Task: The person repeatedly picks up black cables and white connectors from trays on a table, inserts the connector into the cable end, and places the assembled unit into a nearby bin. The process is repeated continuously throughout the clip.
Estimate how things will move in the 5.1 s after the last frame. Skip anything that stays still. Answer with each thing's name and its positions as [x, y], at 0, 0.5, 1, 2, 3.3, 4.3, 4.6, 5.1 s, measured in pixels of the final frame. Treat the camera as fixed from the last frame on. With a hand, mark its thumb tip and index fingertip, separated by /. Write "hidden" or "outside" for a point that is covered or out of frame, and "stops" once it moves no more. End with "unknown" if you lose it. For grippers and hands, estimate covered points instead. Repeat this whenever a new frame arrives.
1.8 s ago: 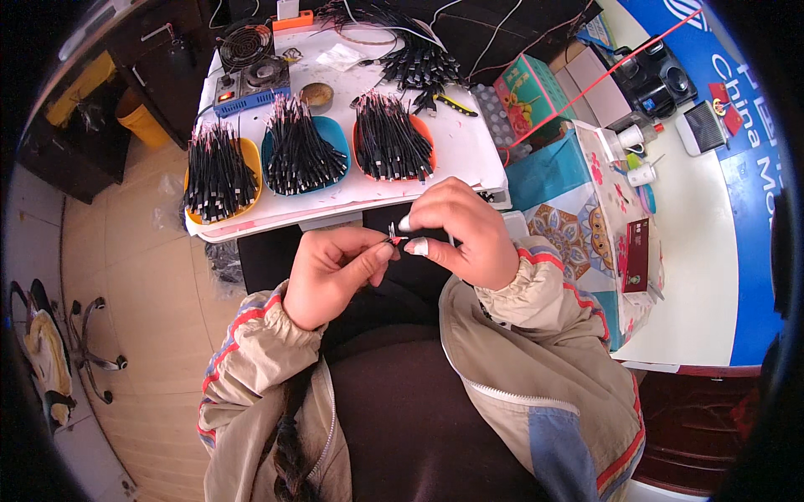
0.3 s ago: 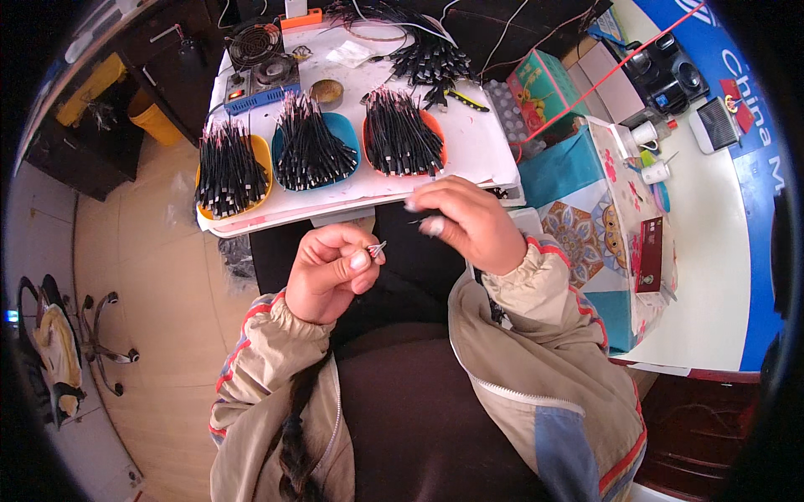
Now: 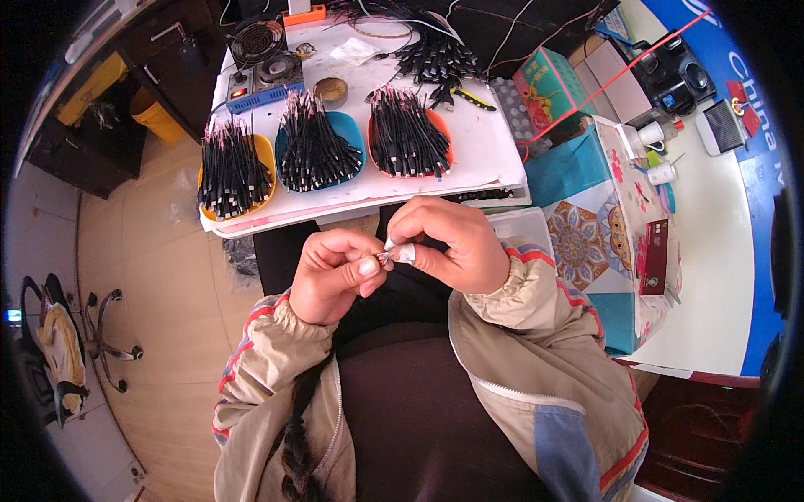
black cable bundle: [381, 257] [382, 252] [382, 251] [333, 192] hidden [241, 235] [242, 243] [238, 245]
left hand: [374, 261]/[384, 256] [374, 254]/[384, 247] [378, 254]/[387, 249] [326, 195]/[332, 181] [330, 94]/[321, 98] [279, 87]/[274, 85] [266, 78]/[264, 76] [256, 78]/[255, 77]
right hand: [401, 255]/[401, 240] [406, 254]/[402, 231] [407, 247]/[399, 242] [409, 223]/[405, 224] [375, 246]/[373, 246] stops

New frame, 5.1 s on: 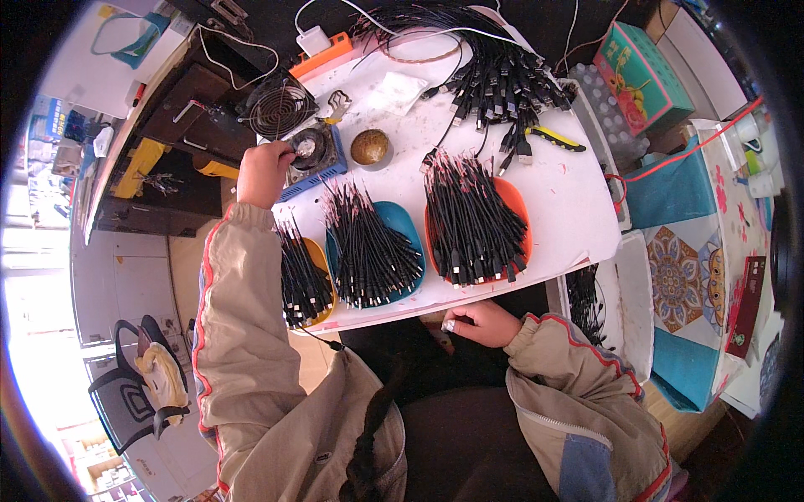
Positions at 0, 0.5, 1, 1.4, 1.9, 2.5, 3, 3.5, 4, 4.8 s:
black cable bundle: [314, 336] [306, 332] [315, 338] [382, 361] [740, 355] [581, 309] hidden hidden hidden hidden
short black cable: hidden hidden hidden hidden hidden hidden [287, 249] [267, 270] [297, 316] [372, 379]
left hand: [291, 156]/[289, 153] [293, 154]/[288, 154] [291, 162]/[289, 157] [371, 374]/[366, 351] [439, 349]/[439, 348] [328, 304]/[328, 301] [307, 243]/[299, 249] [274, 253]/[273, 254] [291, 310]/[301, 305] [353, 362]/[362, 354]
right hand: [449, 329]/[449, 328] [448, 328]/[449, 327] [454, 326]/[453, 323] [403, 384]/[387, 337] [723, 368]/[721, 345] [576, 296]/[581, 292] [553, 323]/[562, 320] [422, 253]/[436, 252] [395, 204]/[404, 202] [395, 376]/[394, 366]

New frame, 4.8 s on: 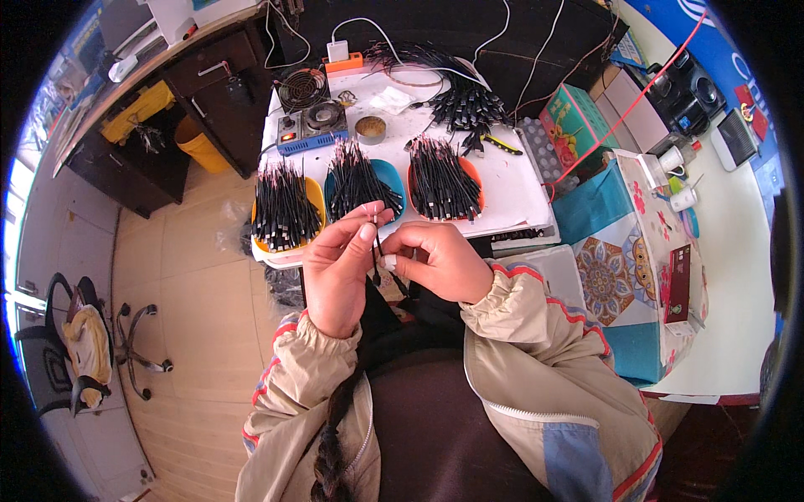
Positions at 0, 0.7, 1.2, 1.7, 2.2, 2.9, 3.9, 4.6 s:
short black cable: [376, 248] [401, 246] [402, 249] [405, 251] [406, 249] [399, 231] [428, 230] [432, 243]
short black cable: hidden hidden hidden hidden hidden [415, 223] [432, 227] [436, 241]
left hand: [363, 228]/[374, 219] [397, 244]/[404, 242] [393, 248]/[404, 249] [397, 251]/[407, 247] [402, 251]/[408, 246] [394, 212]/[408, 205] [424, 229]/[434, 229] [426, 240]/[437, 248]
right hand: [387, 265]/[387, 256] [412, 239]/[413, 231] [415, 242]/[410, 236] [419, 237]/[416, 236] [437, 209]/[432, 203] [437, 220]/[446, 216] [452, 226]/[447, 206] [468, 240]/[468, 222]

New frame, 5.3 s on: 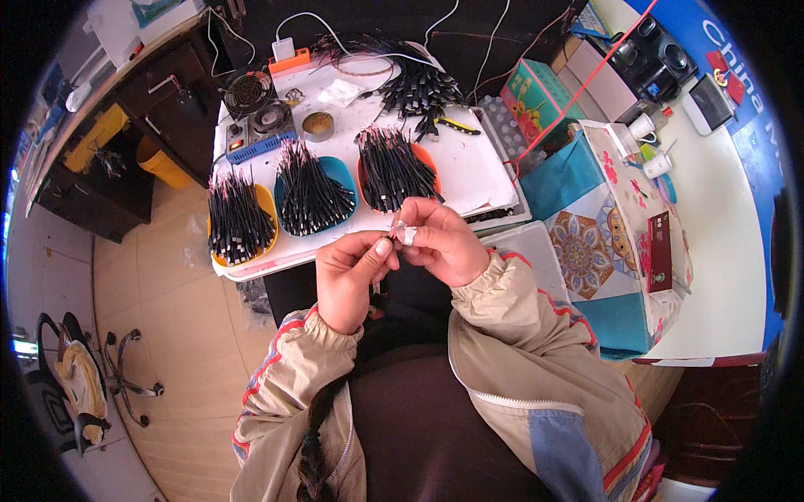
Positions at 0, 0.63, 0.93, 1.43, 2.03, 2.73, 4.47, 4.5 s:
short black cable: [391, 241] [387, 247] [376, 248] [380, 231] [337, 217] [344, 252] [377, 254] [377, 256]
short black cable: [392, 238] [388, 244] [378, 245] [383, 229] [342, 198] [340, 226] hidden hidden
black USB cable: hidden hidden [433, 128] [471, 164] [338, 261] [352, 255] [377, 254] [377, 256]
left hand: [385, 241]/[396, 240] [385, 246]/[389, 246] [373, 247]/[382, 250] [378, 228]/[390, 234] [337, 205]/[351, 203] [338, 233]/[350, 226] [378, 260]/[388, 262] [378, 261]/[388, 263]
right hand: [405, 232]/[408, 232] [410, 151]/[407, 148] [426, 123]/[437, 118] [470, 169]/[474, 172] [372, 279]/[370, 270] [375, 230]/[373, 217] [383, 245]/[397, 246] [383, 246]/[395, 247]

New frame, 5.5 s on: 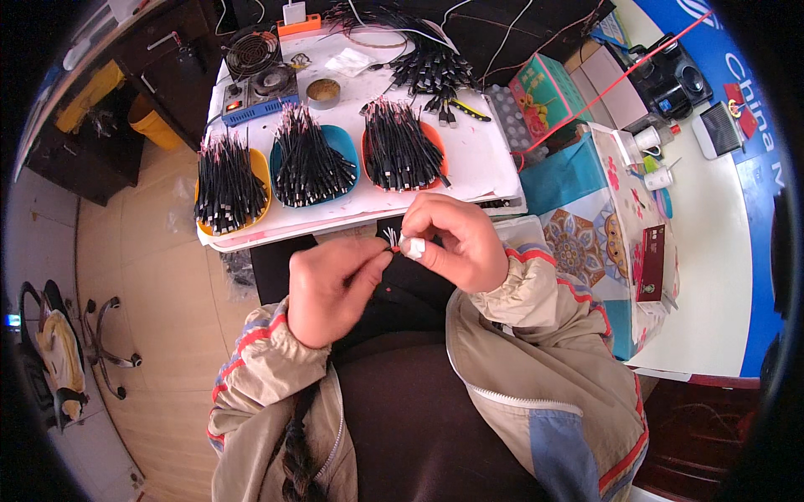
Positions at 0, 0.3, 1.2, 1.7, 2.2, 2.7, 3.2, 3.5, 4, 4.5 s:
short black cable: [389, 248] [384, 249] [380, 251] [375, 258] [378, 265] [377, 275] [376, 270] [380, 270] [379, 270] [381, 261]
black USB cable: [389, 248] [384, 249] [380, 251] [375, 258] [378, 265] [377, 275] [376, 270] [380, 270] [379, 270] [381, 261]
left hand: [386, 259]/[383, 253] [380, 258]/[382, 252] [377, 257]/[383, 253] [370, 264]/[377, 263] [364, 266]/[370, 262] [368, 277]/[374, 273] [370, 269]/[373, 267] [374, 268]/[378, 266] [367, 267]/[381, 264] [373, 266]/[378, 258]
right hand: [410, 248]/[409, 242] [409, 253]/[410, 235] [401, 254]/[405, 235] [398, 250]/[404, 233] [418, 248]/[418, 236] [395, 277]/[397, 260] [402, 268]/[400, 250] [399, 268]/[397, 261] [396, 273]/[400, 258] [397, 265]/[400, 249]

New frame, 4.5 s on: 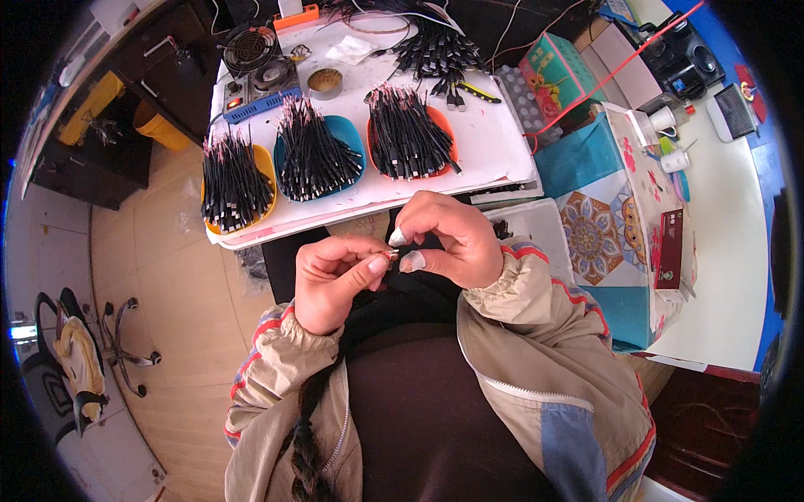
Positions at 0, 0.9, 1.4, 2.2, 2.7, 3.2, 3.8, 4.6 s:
short black cable: [388, 255] [278, 191] [276, 231] [275, 227] [258, 237] [251, 249] [245, 250] [383, 169]
black USB cable: [388, 255] [278, 191] [276, 231] [275, 227] [258, 237] [251, 249] [245, 250] [383, 169]
left hand: [380, 260]/[385, 252] [320, 77]/[318, 70] [327, 89]/[321, 90] [309, 80]/[300, 83] [250, 86]/[247, 86] [249, 91]/[247, 88] [253, 87]/[247, 85] [377, 178]/[380, 157]
right hand: [404, 258]/[408, 242] [374, 255]/[370, 255] [369, 255]/[364, 254] [372, 262]/[368, 261] [373, 270]/[371, 267] [371, 264]/[370, 264] [372, 263]/[372, 264] [368, 255]/[351, 238]

